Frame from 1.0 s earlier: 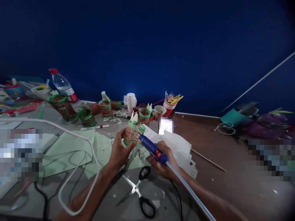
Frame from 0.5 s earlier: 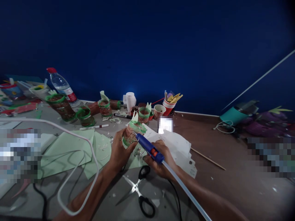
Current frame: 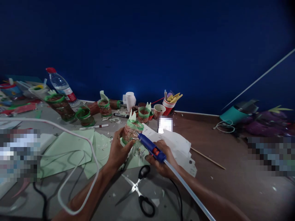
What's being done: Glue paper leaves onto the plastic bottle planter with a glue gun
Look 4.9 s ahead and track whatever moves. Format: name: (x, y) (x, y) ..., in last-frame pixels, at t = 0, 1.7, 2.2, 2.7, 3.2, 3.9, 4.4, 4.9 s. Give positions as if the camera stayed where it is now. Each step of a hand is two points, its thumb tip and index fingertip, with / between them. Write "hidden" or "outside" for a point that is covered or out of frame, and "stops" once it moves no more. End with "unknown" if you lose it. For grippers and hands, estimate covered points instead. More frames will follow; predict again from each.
blue hot glue gun: (153, 148) hidden (180, 157) (200, 168) (199, 170) stops

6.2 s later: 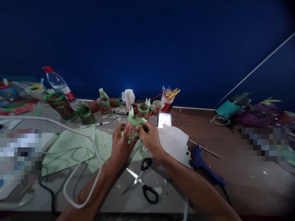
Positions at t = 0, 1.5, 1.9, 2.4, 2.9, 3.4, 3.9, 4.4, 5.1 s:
right hand: (137, 126)/(141, 132) (139, 123)/(144, 132) (138, 124)/(143, 135) (139, 126)/(143, 134) (140, 126)/(143, 121) (140, 125)/(145, 119) stops

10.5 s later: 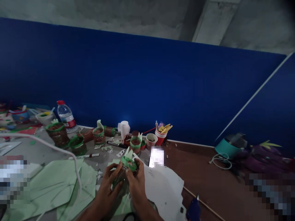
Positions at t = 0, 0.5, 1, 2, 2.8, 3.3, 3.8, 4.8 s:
green and brown plastic bottle planter with paper leaves: (126, 169) (126, 170) (126, 171) (120, 178) (119, 183) (119, 182) (119, 182) (122, 173)
left hand: (119, 180)/(121, 165) (119, 180)/(121, 165) (116, 172)/(120, 167) (114, 171)/(115, 169) (115, 172)/(117, 162) (113, 170)/(116, 162) (114, 171)/(117, 161) (117, 177)/(114, 158)

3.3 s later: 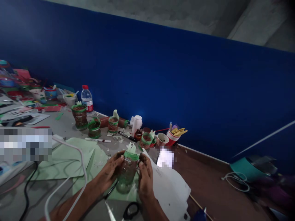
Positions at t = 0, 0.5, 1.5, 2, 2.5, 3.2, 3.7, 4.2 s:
green and brown plastic bottle planter with paper leaves: (128, 170) (129, 170) (132, 162) (131, 155) (133, 156) (134, 154) (134, 154) (136, 152)
left hand: (125, 157)/(128, 151) (126, 159)/(129, 151) (128, 164)/(126, 147) (123, 157)/(124, 146) (122, 154)/(120, 155) (121, 153)/(120, 151) (123, 157)/(121, 152) (121, 153)/(127, 152)
right hand: (141, 161)/(141, 154) (138, 161)/(141, 154) (149, 158)/(143, 154) (134, 163)/(138, 152) (139, 161)/(140, 152) (140, 160)/(140, 151) stops

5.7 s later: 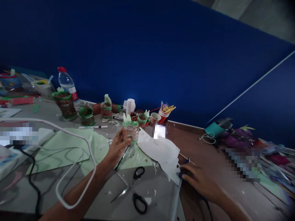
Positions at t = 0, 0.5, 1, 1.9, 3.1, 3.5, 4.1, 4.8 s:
blue hot glue gun: (183, 171) hidden hidden (158, 148) (157, 146) (156, 148) (154, 149) (154, 150)
green and brown plastic bottle planter with paper leaves: (130, 132) (132, 133) (132, 134) (133, 134) (135, 137) (137, 138) (135, 140) (135, 140)
left hand: (133, 138)/(131, 128) (135, 138)/(131, 129) (135, 139)/(133, 130) (135, 141)/(130, 130) (134, 143)/(133, 130) (132, 139)/(135, 131) (133, 138)/(135, 133) (133, 138)/(134, 133)

